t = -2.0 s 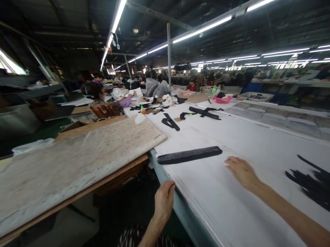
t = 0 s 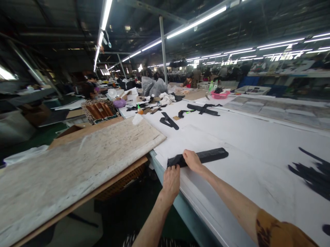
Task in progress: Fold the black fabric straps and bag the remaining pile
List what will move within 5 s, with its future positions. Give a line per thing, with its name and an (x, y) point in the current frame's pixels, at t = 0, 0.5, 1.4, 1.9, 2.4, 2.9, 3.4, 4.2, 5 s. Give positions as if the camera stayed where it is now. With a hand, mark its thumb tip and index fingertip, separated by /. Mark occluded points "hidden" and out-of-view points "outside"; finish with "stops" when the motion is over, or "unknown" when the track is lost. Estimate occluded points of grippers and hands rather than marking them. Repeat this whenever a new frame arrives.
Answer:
stack of black fabric straps: (201, 158) (194, 151) (194, 154) stops
black fabric strap: (200, 154) (262, 142) (223, 176) (223, 176) (222, 178) (223, 180) (223, 179) (224, 180) (214, 183)
left hand: (173, 174)/(178, 167) (179, 168)/(183, 160) (192, 174)/(193, 178) (189, 186)/(194, 181) (185, 184)/(189, 182) (182, 183)/(186, 185) (181, 187)/(186, 191) (167, 193)/(173, 188) (178, 193)/(177, 199)
right hand: (186, 154)/(184, 157) (294, 120)/(287, 132) (209, 182)/(207, 185) (212, 183)/(205, 183) (194, 182)/(195, 185) (195, 183)/(195, 186) (196, 185)/(195, 186) (199, 186)/(192, 186) (199, 186)/(197, 189)

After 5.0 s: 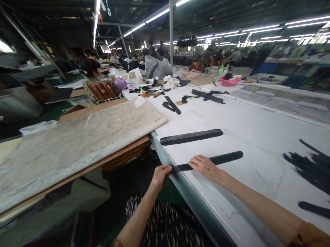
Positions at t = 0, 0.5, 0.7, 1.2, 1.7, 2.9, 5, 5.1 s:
black fabric strap: (207, 162) (197, 169) (190, 172) (183, 175) (184, 174) (174, 177) hidden hidden
left hand: (174, 167)/(172, 172) (165, 174)/(163, 179) (161, 179)/(158, 183) (155, 181)/(156, 183) (181, 172)/(179, 178) (164, 182)/(161, 190) unknown
right hand: (193, 164)/(191, 166) (204, 166)/(199, 167) (200, 167)/(197, 169) (187, 170)/(186, 173) (190, 169)/(190, 172) (194, 165)/(192, 168) (301, 157)/(286, 155) (242, 151)/(237, 151)

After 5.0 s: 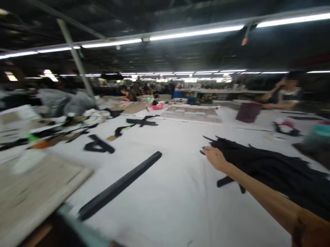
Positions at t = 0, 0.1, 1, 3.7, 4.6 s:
stack of black fabric straps: (125, 182) (125, 182) (134, 183) stops
black fabric strap: hidden hidden (133, 181) (172, 166) (162, 193)
right hand: (208, 153)/(203, 154) (181, 168)/(178, 170) (117, 202)/(116, 207) (169, 167)/(171, 168) (150, 216)/(149, 224)

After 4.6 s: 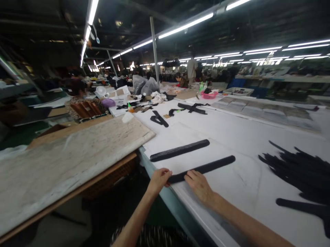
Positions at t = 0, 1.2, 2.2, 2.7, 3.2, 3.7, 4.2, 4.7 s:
black fabric strap: (202, 169) (202, 172) (202, 172) (196, 174) (191, 178) (180, 187) (173, 189) (173, 189)
left hand: (170, 173)/(171, 176) (166, 181)/(170, 183) (156, 187)/(162, 185) (166, 182)/(165, 189) (158, 190)/(157, 194) (150, 201)/(148, 205) unknown
right hand: (188, 179)/(187, 183) (180, 177)/(179, 180) (181, 179)/(176, 179) (175, 182)/(173, 183) (188, 178)/(184, 179) (186, 181)/(183, 183) (175, 185)/(174, 188) (178, 183)/(178, 186)

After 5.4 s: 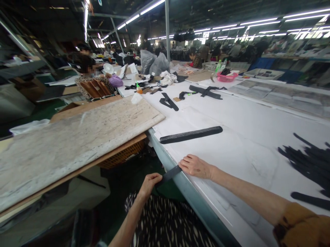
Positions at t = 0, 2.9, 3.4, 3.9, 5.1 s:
left hand: (163, 177)/(162, 182) (171, 153)/(170, 159) (174, 156)/(178, 158) (175, 159)/(180, 157) (173, 149)/(177, 146)

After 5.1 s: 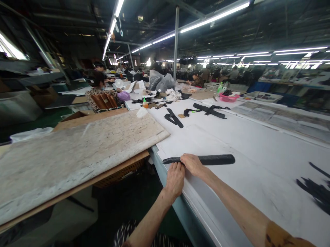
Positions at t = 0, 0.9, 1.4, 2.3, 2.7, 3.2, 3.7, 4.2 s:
stack of black fabric straps: (201, 161) (196, 154) (197, 154) (199, 156) stops
black fabric strap: (200, 157) (287, 156) (277, 155) (225, 182) (225, 182) (226, 185) (226, 184) (223, 186)
left hand: (179, 172)/(183, 168) (179, 164)/(185, 158) (180, 166)/(185, 161) (183, 186)/(189, 179) (183, 183)/(188, 183) (183, 189)/(186, 189) (184, 191)/(187, 189) (168, 191)/(178, 184)
right hand: (184, 161)/(183, 165) (319, 155)/(324, 153) (279, 157)/(275, 158) (205, 182)/(202, 184) (197, 181)/(197, 185) (198, 186)/(197, 189) (198, 189)/(193, 187) (200, 189)/(193, 187)

